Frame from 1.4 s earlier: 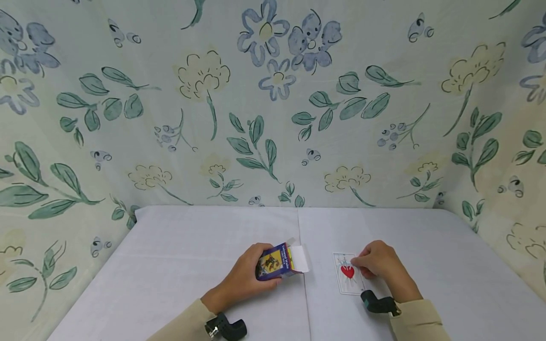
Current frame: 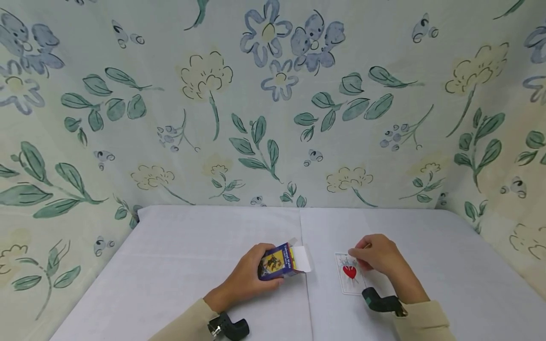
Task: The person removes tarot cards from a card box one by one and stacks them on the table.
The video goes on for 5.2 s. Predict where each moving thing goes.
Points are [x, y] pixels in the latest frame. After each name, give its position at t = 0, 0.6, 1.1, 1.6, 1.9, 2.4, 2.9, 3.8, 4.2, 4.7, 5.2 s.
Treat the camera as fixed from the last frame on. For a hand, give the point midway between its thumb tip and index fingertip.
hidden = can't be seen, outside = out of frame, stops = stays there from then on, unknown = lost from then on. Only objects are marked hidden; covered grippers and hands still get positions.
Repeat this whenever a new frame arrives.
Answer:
right hand: [359, 255] [342, 245] [329, 242] [321, 251] [314, 256] [308, 261] [306, 265] [304, 268] stops

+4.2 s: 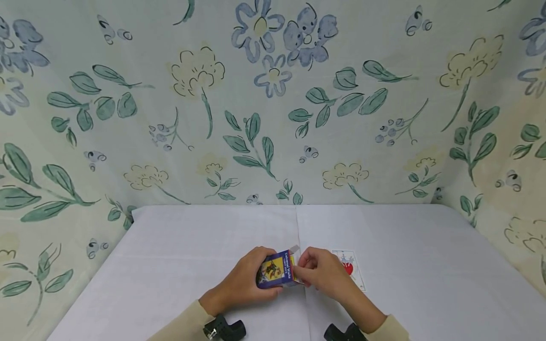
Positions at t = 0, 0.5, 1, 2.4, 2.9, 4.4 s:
yellow and gray Chariot tarot card: hidden [295, 266] [297, 266] [301, 262] [306, 259] [325, 245]
right hand: [299, 269] [300, 270] [303, 269] [317, 259] [324, 255] [344, 241]

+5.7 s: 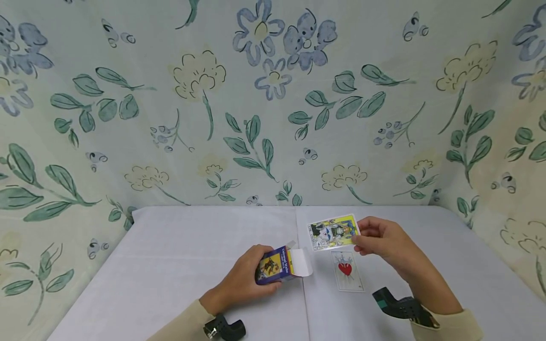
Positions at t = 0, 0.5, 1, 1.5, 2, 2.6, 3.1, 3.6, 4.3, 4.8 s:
yellow and gray Chariot tarot card: [334, 232] [336, 234] [342, 246] [349, 250] [351, 250] [352, 252] [353, 256] [353, 256] [351, 262] [350, 267]
right hand: [356, 235] [358, 234] [359, 233] [360, 231] [358, 232] [363, 240] [364, 242] [366, 243] [364, 250] [362, 253]

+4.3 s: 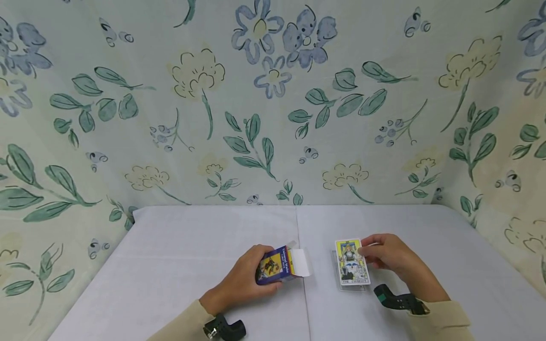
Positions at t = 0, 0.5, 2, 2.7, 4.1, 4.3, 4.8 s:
right hand: [365, 250] [363, 253] [362, 257] [362, 262] stops

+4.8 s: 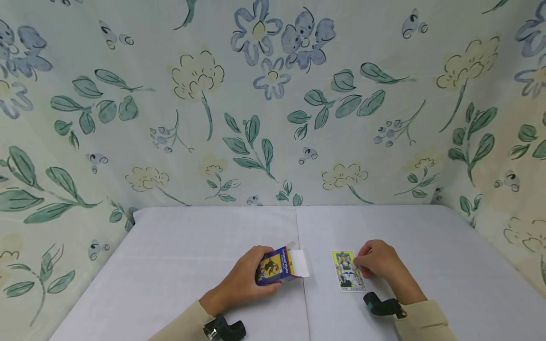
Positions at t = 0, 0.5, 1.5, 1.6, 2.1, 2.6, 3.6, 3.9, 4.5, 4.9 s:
right hand: [365, 262] [364, 263] [364, 263] [363, 263] [363, 262] [361, 261] [338, 245] [325, 243] [307, 255] [308, 260]

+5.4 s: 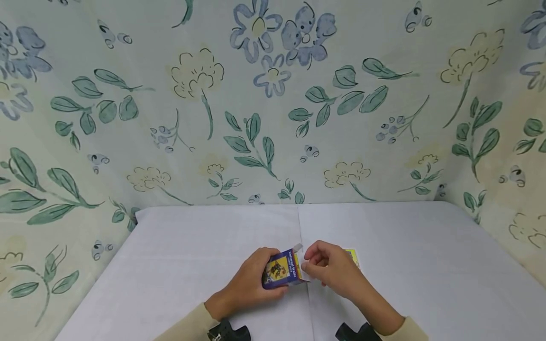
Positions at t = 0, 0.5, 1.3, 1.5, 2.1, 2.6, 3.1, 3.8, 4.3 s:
yellow and white Strength tarot card: hidden hidden [300, 264] [300, 264] [304, 268] [305, 267] [307, 265] [309, 263] [312, 261]
right hand: [309, 263] [305, 265] [305, 269] [306, 270] [308, 269] [310, 267] [317, 265] [324, 260] [329, 258]

